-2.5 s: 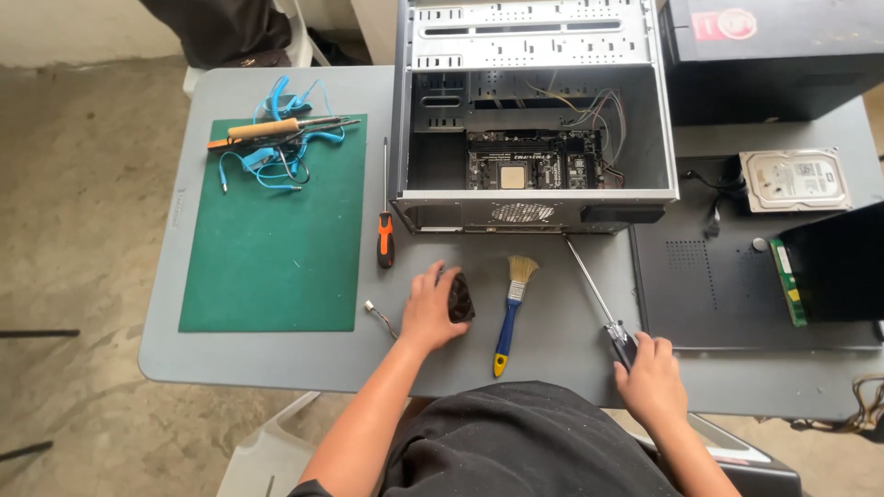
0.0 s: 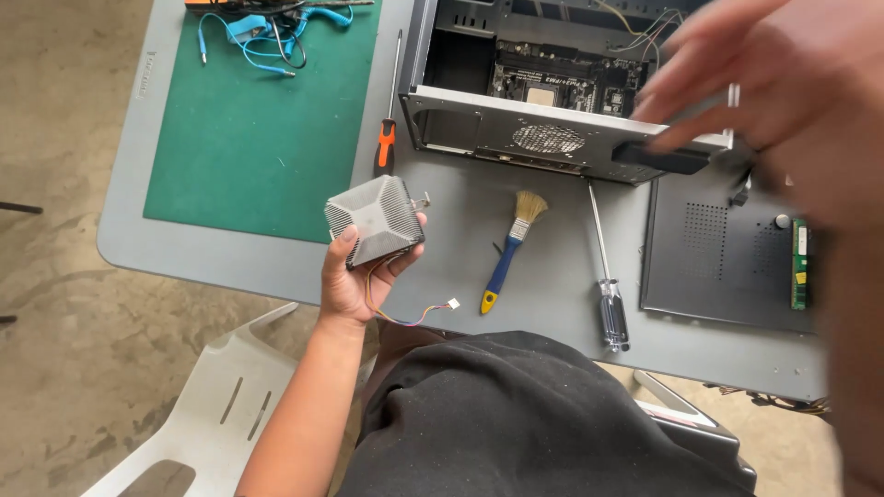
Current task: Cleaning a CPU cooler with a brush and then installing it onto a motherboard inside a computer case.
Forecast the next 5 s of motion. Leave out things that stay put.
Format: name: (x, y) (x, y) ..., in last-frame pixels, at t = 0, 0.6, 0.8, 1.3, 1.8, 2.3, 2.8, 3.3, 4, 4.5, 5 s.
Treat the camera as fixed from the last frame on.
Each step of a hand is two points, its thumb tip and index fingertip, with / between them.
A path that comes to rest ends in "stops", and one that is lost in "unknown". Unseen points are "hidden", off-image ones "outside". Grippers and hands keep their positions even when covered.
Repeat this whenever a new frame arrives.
CPU cooler with black fan and heatsink: (374, 221) (487, 315) (496, 351) (532, 370) (555, 371) (537, 363) (525, 401) (566, 403) (555, 282) (502, 222) (481, 209)
long screwdriver with clear and black handle: (606, 276) (606, 276) (606, 276) (606, 276) (606, 276) (606, 276) (606, 276) (606, 276) (606, 276) (606, 276) (638, 295)
small black screw: (497, 248) (553, 265) (576, 273) (661, 299) (644, 370) hidden hidden hidden hidden hidden hidden
left hand: (356, 230)/(389, 198) (466, 358)/(502, 355) (482, 405)/(512, 404) (523, 426)/(553, 430) (556, 433)/(576, 431) (516, 414)/(545, 415) (484, 446)/(489, 340) (586, 467)/(564, 325) (511, 324)/(518, 226) (505, 236)/(487, 210) (484, 227)/(456, 187)
right hand: (649, 94)/(627, 99) (503, 262)/(508, 260) (528, 254)/(528, 251) (675, 327)/(679, 302) (661, 389)/(671, 377) (610, 371)/(633, 330) outside/(609, 342) (584, 451)/(615, 352) (565, 352)/(577, 318) (636, 300)/(655, 281) (640, 331)/(650, 313)

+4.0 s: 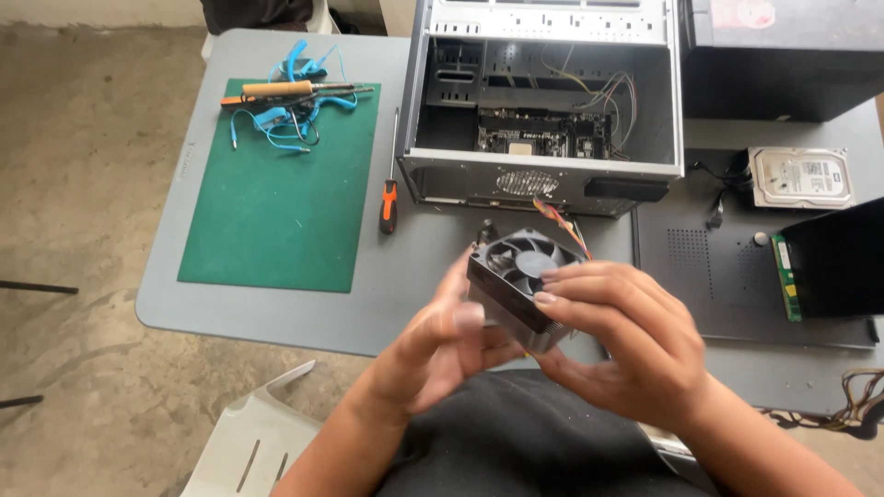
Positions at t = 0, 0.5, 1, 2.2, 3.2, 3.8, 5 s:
CPU cooler with black fan and heatsink: (522, 283) (488, 252) (472, 244) (495, 283) (504, 290) (485, 285) (478, 281)
long screwdriver with clear and black handle: (587, 282) (587, 282) (625, 312) (653, 355) (662, 358) (644, 335) (633, 318)
left hand: (491, 320)/(495, 247) (492, 263)/(477, 244) (475, 257)/(450, 228) (502, 295)/(489, 258) (510, 300)/(500, 263) (497, 297)/(478, 258) (489, 294)/(471, 253)
right hand: (534, 337)/(541, 308) (624, 317)/(639, 298) (641, 353)/(649, 336) (751, 389)/(705, 347) (759, 384)/(714, 347) (746, 376)/(733, 290) (751, 323)/(750, 286)

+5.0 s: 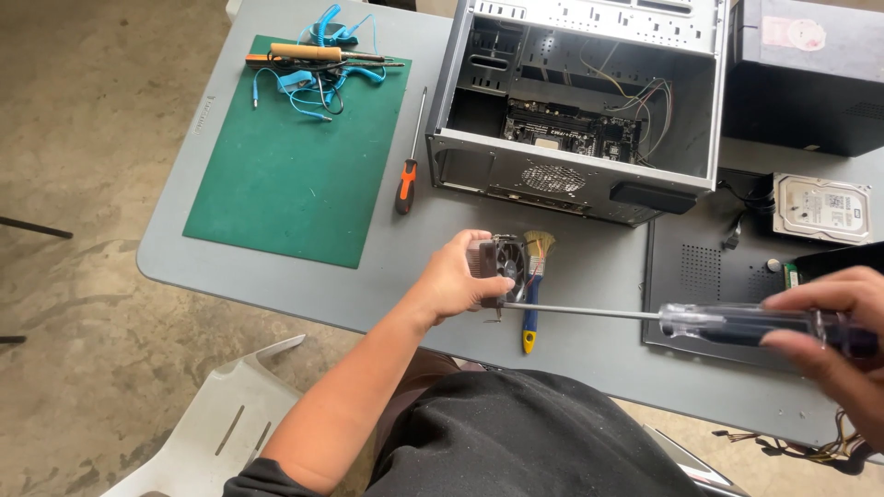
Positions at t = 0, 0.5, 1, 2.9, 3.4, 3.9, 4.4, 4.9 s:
CPU cooler with black fan and heatsink: (497, 269) (491, 270) (503, 267) (501, 265) (500, 262) (500, 261) (501, 258) (480, 254)
long screwdriver with clear and black handle: (677, 319) (670, 319) hidden (685, 328) (691, 318) (689, 318) (685, 322) (709, 290)
left hand: (509, 283)/(492, 241) (503, 285)/(486, 242) (512, 284)/(494, 238) (510, 286)/(492, 233) (511, 283)/(491, 231) (509, 280)/(489, 230) (509, 276)/(488, 227) (478, 264)/(470, 242)

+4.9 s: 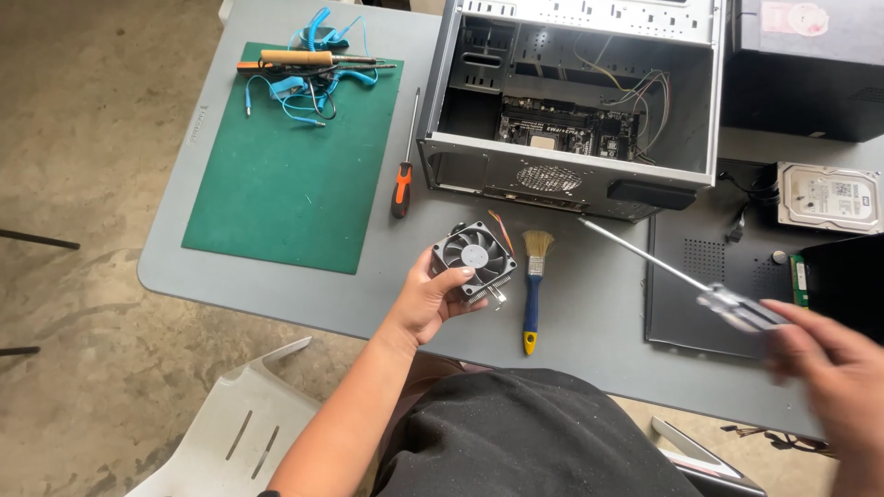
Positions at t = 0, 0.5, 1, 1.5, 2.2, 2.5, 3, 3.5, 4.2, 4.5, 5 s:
CPU cooler with black fan and heatsink: (474, 260) (473, 283) (475, 275) (462, 273) (498, 280) (496, 276) (500, 279) (507, 281) (511, 282) (504, 274) (476, 305)
long screwdriver with clear and black handle: (707, 291) (610, 291) (622, 354) stops
paintbrush with blue and yellow handle: (533, 291) (533, 291) (572, 273) (575, 287) (589, 275) (609, 288) (618, 283) (623, 283) (604, 330) (607, 313) (619, 194)
left hand: (472, 271)/(464, 247) (466, 299)/(459, 255) (478, 315)/(453, 243) (462, 310)/(435, 236) (504, 327)/(492, 250) (504, 320)/(490, 248) (510, 321)/(495, 245) (516, 325)/(477, 225) (523, 326)/(481, 228) (511, 313)/(472, 227) (494, 318)/(477, 279)
right hand: (780, 330)/(771, 306) (605, 327)/(591, 302) (577, 268)/(581, 258) (583, 289)/(574, 272) (521, 276)/(530, 287) (519, 277)/(519, 281) (529, 286)/(533, 275) (536, 281)/(532, 272) (546, 304)/(541, 298) (539, 299)/(537, 293) (537, 241)/(538, 232)

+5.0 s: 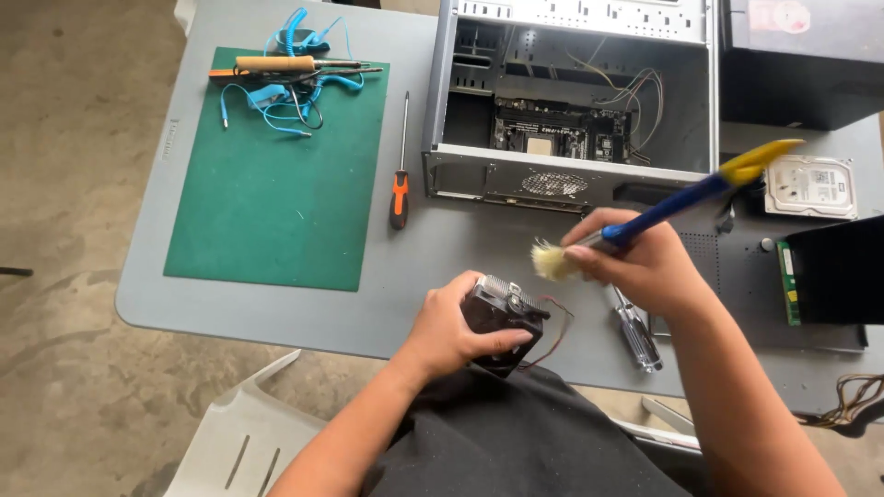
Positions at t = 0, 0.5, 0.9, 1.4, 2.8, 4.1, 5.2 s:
CPU cooler with black fan and heatsink: (503, 323) (477, 322) (481, 326) (477, 299) (477, 236) (465, 207) (467, 189)
paintbrush with blue and yellow handle: (659, 213) (596, 234) (632, 230) (707, 271) (667, 303) (619, 296) (551, 332)
left hand: (525, 338)/(498, 295) (490, 352)/(483, 297) (489, 360)/(483, 298) (498, 302)/(498, 270) (469, 196)/(482, 237) (456, 197)/(449, 205) (452, 191)/(435, 194)
right hand: (564, 257)/(563, 247) (520, 266)/(521, 261) (513, 278)/(524, 275) (548, 290)/(551, 289) (531, 264)/(534, 269) (542, 247)/(530, 233) (511, 277)/(504, 252)

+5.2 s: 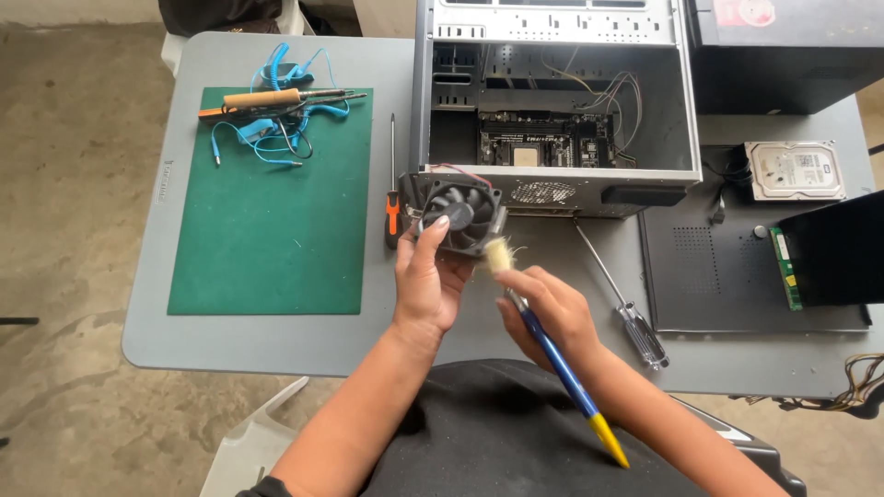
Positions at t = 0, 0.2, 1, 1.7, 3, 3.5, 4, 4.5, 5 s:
CPU cooler with black fan and heatsink: (457, 215) (465, 242) (473, 221) (469, 214) (517, 265) (521, 270) (499, 265) (510, 282) (479, 284)
paintbrush with blue and yellow handle: (551, 351) (558, 330) (554, 351) (552, 330) (613, 294) (616, 305) (611, 293) (603, 281) (657, 253)
left hand: (443, 219)/(428, 222) (458, 226)/(434, 201) (452, 209)/(454, 217) (468, 224)/(458, 225) (517, 286)/(495, 231) (528, 292)/(512, 240) (498, 285)/(486, 240) (507, 297)/(493, 253) (477, 295)/(446, 220)
right hand: (507, 299)/(498, 275) (515, 277)/(511, 248) (507, 300)/(498, 278) (519, 299)/(514, 289) (567, 261)/(564, 262) (549, 274)/(544, 283) (529, 290)/(530, 283) (534, 268)/(529, 258) (551, 253)/(548, 241)

